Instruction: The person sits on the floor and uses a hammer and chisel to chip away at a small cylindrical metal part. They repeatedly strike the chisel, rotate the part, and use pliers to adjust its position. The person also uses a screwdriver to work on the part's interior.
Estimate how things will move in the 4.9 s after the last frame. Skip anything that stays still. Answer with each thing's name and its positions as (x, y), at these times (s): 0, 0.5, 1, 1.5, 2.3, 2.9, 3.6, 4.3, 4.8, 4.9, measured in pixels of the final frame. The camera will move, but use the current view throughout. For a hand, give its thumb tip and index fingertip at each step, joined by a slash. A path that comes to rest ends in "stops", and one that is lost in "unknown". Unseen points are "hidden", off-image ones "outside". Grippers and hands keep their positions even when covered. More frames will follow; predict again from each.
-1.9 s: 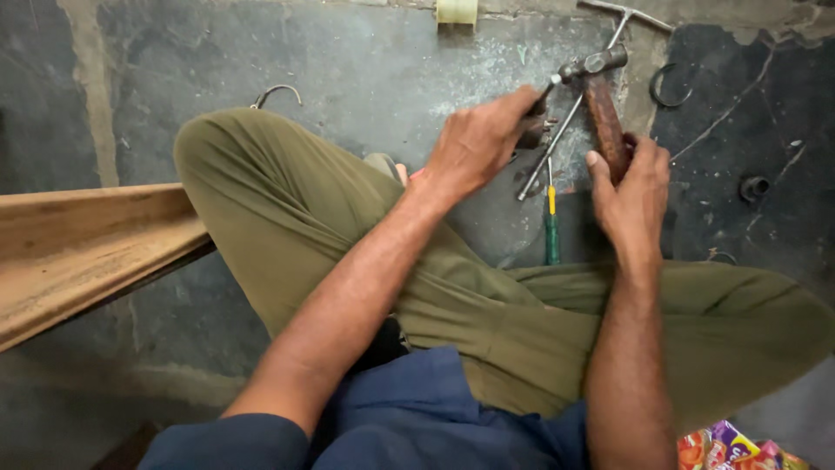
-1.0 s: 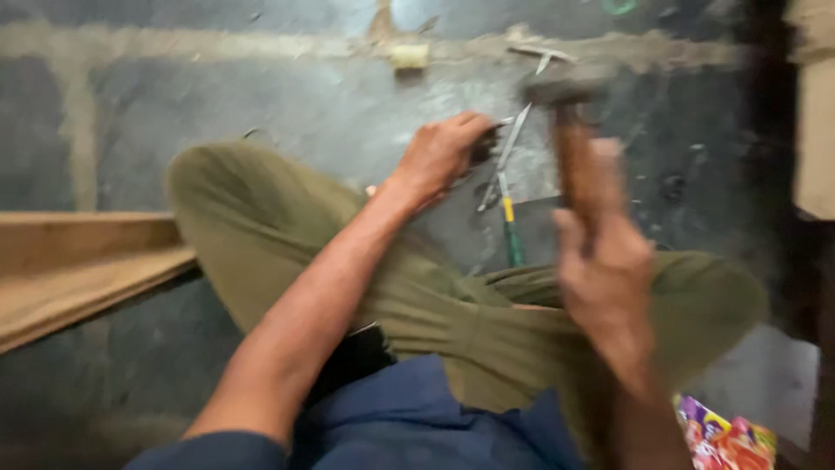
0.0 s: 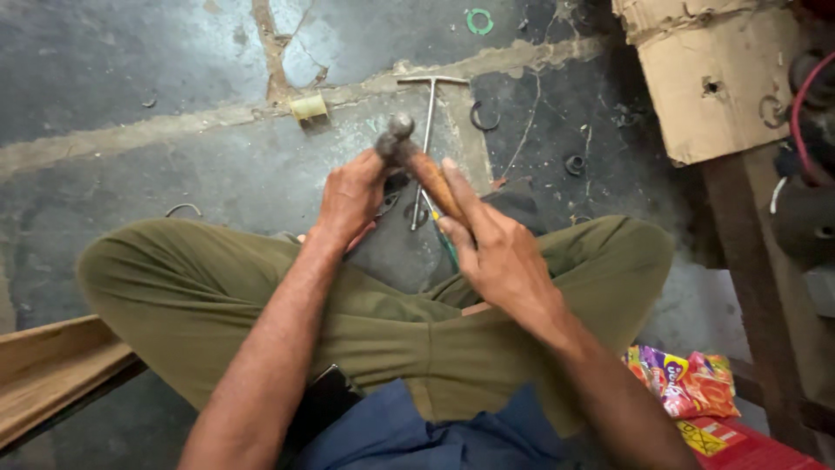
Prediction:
ball-peen hammer with wooden handle: (431, 176) (411, 180) (430, 181) (456, 160) (432, 185) (449, 164) (550, 168) (493, 161) (479, 174) (479, 176)
thin steel chisel: hidden hidden hidden (400, 160) (402, 159) (404, 159) (410, 162) (373, 142) (375, 155) (380, 157)
black cylindrical metal part: (394, 180) (389, 188) (395, 173) (397, 173) (401, 175) (400, 173) (402, 175) (392, 162) stops
right hand: (442, 224)/(448, 156) (435, 228)/(434, 160) (450, 236)/(458, 171) (470, 218)/(491, 155) (452, 234)/(453, 170) (467, 225)/(477, 157) (480, 221)/(500, 158) (481, 195)/(508, 158) (471, 210)/(491, 175) (470, 210)/(492, 176)

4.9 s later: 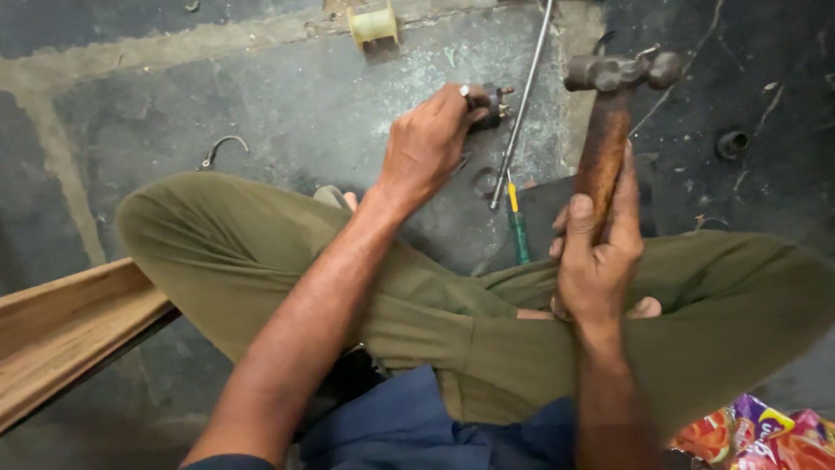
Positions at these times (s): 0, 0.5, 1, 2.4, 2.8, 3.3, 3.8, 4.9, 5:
ball-peen hammer with wooden handle: (605, 146) (565, 185) (645, 158) (768, 246) (819, 437) (817, 272) (562, 187) (574, 95) (574, 100)
thin steel chisel: (467, 97) (505, 93) (508, 78) (524, 81) (532, 83) (537, 88) (534, 90) (500, 183) (500, 185)
black cylindrical metal part: (483, 108) (484, 108) (489, 105) (507, 108) (512, 110) (514, 115) (512, 116) (484, 137) (482, 137)
left hand: (479, 111)/(476, 101) (477, 104)/(495, 84) (488, 99)/(497, 81) (495, 98)/(511, 81) (499, 108)/(515, 93) (501, 109)/(514, 94) (501, 112)/(512, 99) (477, 163)/(473, 109) (479, 161)/(471, 111)
right hand: (579, 196)/(625, 147) (559, 226)/(621, 167) (601, 212)/(658, 143) (607, 242)/(674, 162) (649, 274)/(773, 204) (623, 246)/(708, 157) (587, 223)/(645, 138) (565, 139)/(595, 107) (558, 137)/(590, 113)

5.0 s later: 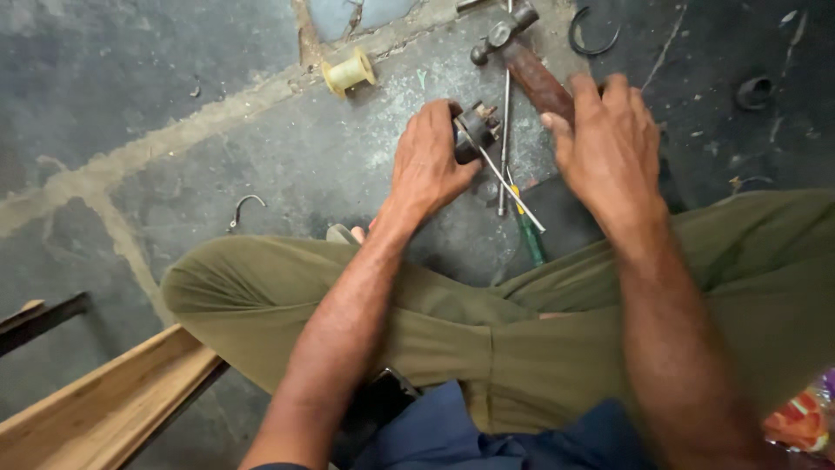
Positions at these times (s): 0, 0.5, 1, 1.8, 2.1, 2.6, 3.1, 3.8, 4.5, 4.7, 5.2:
ball-peen hammer with wooden handle: (541, 81) (544, 95) (544, 95) (544, 95) (544, 95) (544, 95) (550, 74) (482, 99) (457, 126) (466, 106) (451, 124)
thin steel chisel: (501, 176) (482, 152) (493, 144) (486, 147) (489, 150) (490, 115) (458, 105) (431, 88) (421, 86) stops
black cylindrical metal part: (472, 133) (450, 130) (436, 124) (447, 127) (450, 138) (424, 117) (399, 104) (370, 92) (362, 85) (360, 74) (362, 86)
left hand: (475, 157)/(455, 110) (467, 154)/(431, 114) (473, 152)/(432, 96) (478, 142)/(436, 93) (480, 163)/(437, 102) (460, 133)/(413, 91) (426, 117)/(375, 82) (394, 104)/(338, 77) (381, 101)/(331, 77) (374, 95)/(331, 63) (377, 104)/(326, 68)
right hand: (544, 117)/(573, 85) (521, 182)/(520, 173) (503, 160)/(514, 155) (502, 150)/(513, 151) (506, 150)/(525, 150) (550, 98)/(568, 81) (560, 110)/(582, 78) (488, 157)/(516, 114) (459, 164)/(481, 120) (462, 170)/(486, 122) (455, 169)/(478, 118)

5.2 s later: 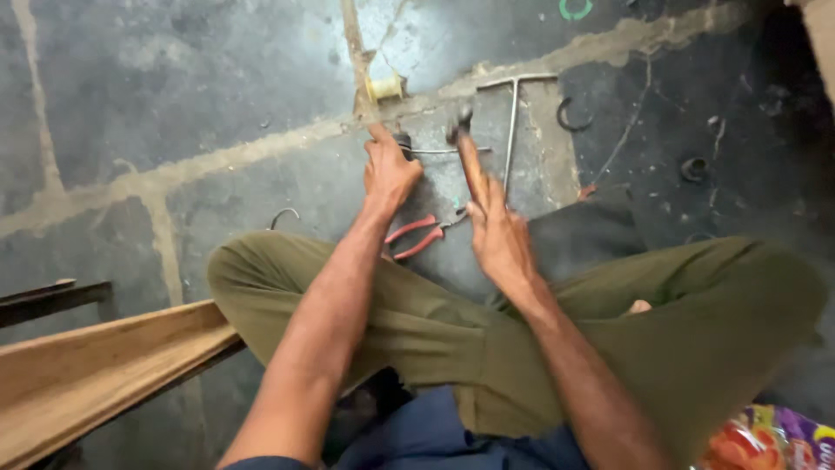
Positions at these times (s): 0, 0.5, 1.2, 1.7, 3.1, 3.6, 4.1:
ball-peen hammer with wooden handle: (472, 167) (499, 146) (466, 165) (471, 177) (552, 128) (525, 150) (509, 126)
thin steel chisel: (445, 150) (449, 152) (444, 156) (447, 164) (421, 185) (418, 180) (408, 175)
black cylindrical metal part: (401, 144) (400, 147) (400, 146) (400, 150) (392, 155) (426, 182) (434, 186)
left hand: (410, 158)/(376, 127) (412, 153)/(369, 110) (404, 152)/(376, 110) (416, 170)/(385, 150) (388, 173)/(361, 122) (427, 208)/(437, 176) (432, 217)/(451, 182)
right hand: (470, 209)/(492, 172) (480, 199)/(516, 167) (460, 211)/(486, 166) (465, 214)/(483, 181) (507, 166)/(548, 125) (512, 193)/(526, 155) (463, 218)/(463, 200)

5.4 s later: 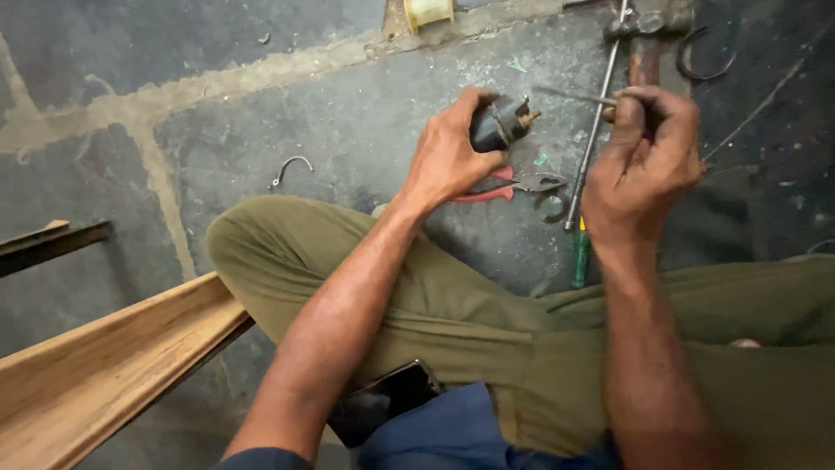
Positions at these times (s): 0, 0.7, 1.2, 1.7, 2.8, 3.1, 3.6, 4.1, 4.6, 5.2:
ball-peen hammer with wooden handle: (643, 78) (643, 78) (643, 78) (643, 78) (643, 78) (643, 78) (643, 102) (646, 98) (649, 159) outside
thin steel chisel: (587, 98) (589, 129) (566, 138) (505, 161) (495, 156) (509, 143) (471, 88) (485, 85) (501, 109) (494, 112)
left hand: (497, 156)/(491, 100) (504, 165)/(497, 104) (500, 166)/(493, 115) (506, 129)/(498, 93) (497, 131)/(510, 82) (509, 135)/(523, 105) (490, 105)/(490, 92) (495, 110)/(497, 95) (501, 123)/(512, 104) (504, 122)/(511, 99)
right hand: (626, 100)/(632, 104) (617, 127)/(610, 118) (598, 132)/(594, 118) (556, 146)/(550, 136) (542, 142)/(541, 133) (535, 136)/(532, 126) (635, 105)/(663, 82) (620, 126)/(667, 80) (651, 196)/(718, 124) (659, 241)/(703, 150)

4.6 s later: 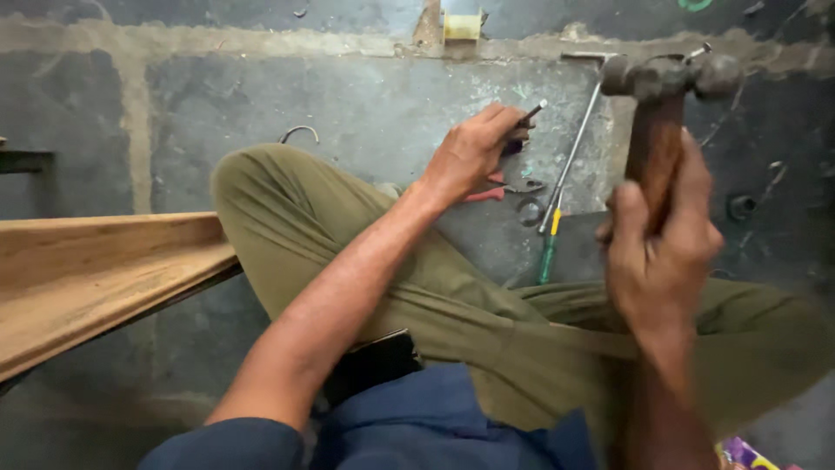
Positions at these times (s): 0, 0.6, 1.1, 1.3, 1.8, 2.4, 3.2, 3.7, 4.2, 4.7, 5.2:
ball-peen hammer with wooden handle: (655, 150) (800, 281) (803, 284) (557, 164) (554, 175) (606, 141) (632, 163) stops
thin steel chisel: (527, 116) (524, 117) (523, 116) (521, 119) (528, 110) (527, 128) (553, 141) (544, 154) (521, 172) (549, 163) (494, 113)
left hand: (509, 136)/(522, 122) (510, 136)/(520, 119) (508, 138)/(518, 120) (513, 136)/(523, 121) (514, 138)/(523, 118) (508, 167)/(508, 113) (508, 170)/(507, 126) (507, 174)/(508, 125) (511, 164)/(502, 121) (516, 168)/(525, 114) (508, 133)/(515, 121)
right hand: (635, 193)/(683, 149) (648, 215)/(696, 143) (620, 199)/(682, 123) (575, 193)/(607, 121) (568, 200)/(596, 139) (592, 158)/(625, 122) (580, 146)/(575, 126) (542, 158)/(557, 140) (543, 222)/(548, 216) (573, 189)/(582, 183) (626, 163)/(658, 145)

